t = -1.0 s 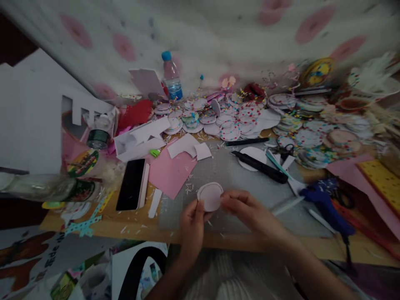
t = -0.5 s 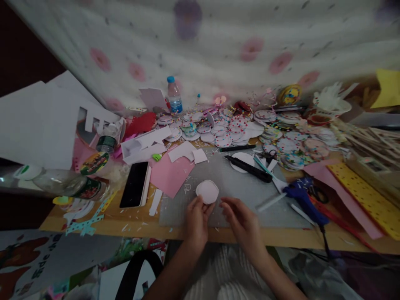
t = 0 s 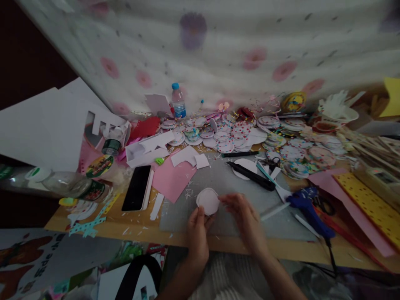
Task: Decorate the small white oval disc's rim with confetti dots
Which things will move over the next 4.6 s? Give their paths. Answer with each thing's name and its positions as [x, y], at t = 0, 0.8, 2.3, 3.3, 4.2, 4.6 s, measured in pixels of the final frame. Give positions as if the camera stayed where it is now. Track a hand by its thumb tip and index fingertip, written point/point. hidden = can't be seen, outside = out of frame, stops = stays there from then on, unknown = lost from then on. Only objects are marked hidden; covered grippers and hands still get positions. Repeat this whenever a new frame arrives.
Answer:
small white oval disc: [208, 201] [216, 203] [214, 203] [207, 197] [214, 200] [213, 200]
left hand: [205, 205]/[209, 204] [212, 204]/[216, 205] [215, 205]/[218, 213] [203, 200]/[209, 205] [211, 202]/[215, 207] [210, 200]/[213, 208]
right hand: [238, 196]/[227, 198] [227, 199]/[222, 195] [213, 204]/[220, 208] [228, 201]/[219, 191] [227, 201]/[220, 191] [226, 200]/[220, 197]

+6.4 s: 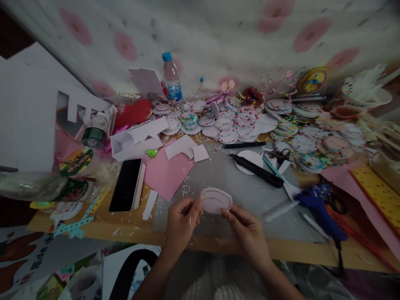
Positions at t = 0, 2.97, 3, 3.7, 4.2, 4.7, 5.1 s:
blue hot glue gun: [317, 205] [270, 201] [266, 202] [245, 209] [243, 210] [241, 209] [240, 209]
left hand: [204, 197]/[201, 217] [203, 199]/[203, 199] [203, 199]/[203, 199] [202, 199]/[204, 196] [203, 200]/[202, 194] stops
right hand: [223, 211]/[218, 204] [251, 210]/[249, 207] [251, 210]/[249, 207] [237, 215]/[238, 209] [239, 215]/[237, 214] [240, 216]/[241, 219] [241, 215]/[243, 220]

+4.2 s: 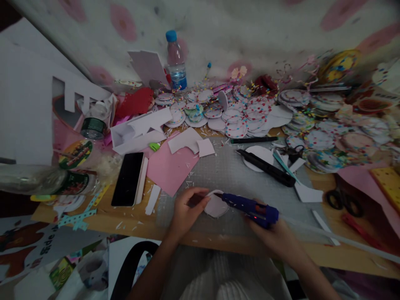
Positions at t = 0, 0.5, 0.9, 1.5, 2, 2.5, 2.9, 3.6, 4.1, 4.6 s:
blue hot glue gun: [251, 209] [249, 210] [247, 209] [248, 208] [246, 208] [248, 208] [248, 209] [252, 211] [268, 208] [261, 210]
right hand: [246, 214]/[244, 212] [248, 215]/[248, 219] [249, 215]/[251, 220] [251, 215]/[251, 221] [250, 215]/[253, 221] [249, 214]/[253, 220] [249, 215]/[253, 221] [253, 217]/[255, 223] [261, 213]/[261, 207] [257, 216]/[258, 219]

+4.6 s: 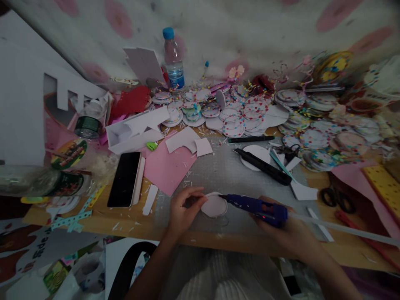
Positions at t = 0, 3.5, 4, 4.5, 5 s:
small white oval disc: [214, 205] [218, 197] [213, 207] [212, 209] [211, 211]
blue hot glue gun: [259, 209] [376, 218] stops
left hand: [205, 197]/[203, 189] [231, 216]/[228, 209] [227, 200]/[234, 199] [224, 194]/[222, 188] [215, 193]/[212, 194]

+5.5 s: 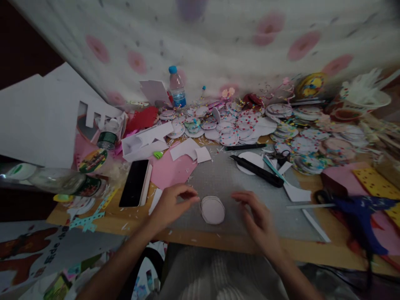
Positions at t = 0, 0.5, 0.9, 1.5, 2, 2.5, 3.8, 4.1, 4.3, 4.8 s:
small white oval disc: [212, 210] [209, 208] [210, 210] [210, 210] [212, 213] [209, 212] [214, 196] [212, 199] stops
left hand: [197, 198]/[197, 196] [203, 209]/[205, 209] [204, 205]/[210, 207] [204, 201]/[206, 202] [209, 202]/[204, 211] [204, 203]/[204, 209] [206, 196]/[208, 201] [201, 196]/[202, 197] [205, 199]/[210, 192] [206, 203]/[214, 201]
right hand: [239, 205]/[230, 199] [224, 206]/[216, 198] [224, 202]/[216, 206] [222, 202]/[214, 204] [218, 203]/[225, 211] [217, 201]/[225, 213] [221, 192]/[217, 194] [222, 190]/[220, 193] [221, 191]/[218, 194] [218, 195]/[214, 195]

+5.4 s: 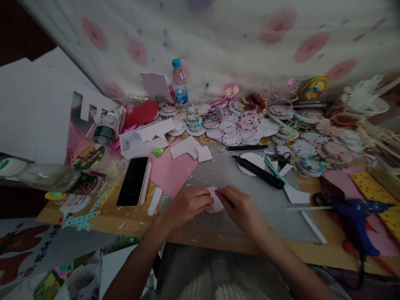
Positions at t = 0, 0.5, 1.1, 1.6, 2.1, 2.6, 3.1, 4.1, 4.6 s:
small white oval disc: [214, 200] [214, 202] [226, 172] stops
white box of confetti dots: [143, 143] [143, 143] [139, 139] [143, 137] [139, 140] [126, 150] [183, 186] [193, 211] [230, 203]
jagged white paper scrap: [156, 130] [156, 130] [156, 130] [160, 120] [151, 126] [163, 146] [218, 183] [147, 135] [147, 135]
teal tweezers: [273, 168] [273, 168] [273, 168] [273, 168] [273, 168] [286, 159] [306, 144] [316, 190] [323, 219]
left hand: [213, 206]/[214, 206] [213, 205]/[216, 202] [144, 151]/[143, 145] [138, 130]/[139, 128] [135, 138]/[136, 132] [128, 168]/[140, 161] [180, 214]/[194, 203] [183, 239]/[197, 228] [223, 225]/[233, 219]
right hand: [219, 195]/[214, 196] [219, 193]/[215, 194] [238, 164]/[236, 161] [304, 194]/[301, 184] [286, 173]/[280, 174] [275, 168]/[273, 168] [297, 140]/[300, 149] [271, 136]/[291, 154] [342, 198]/[312, 210]

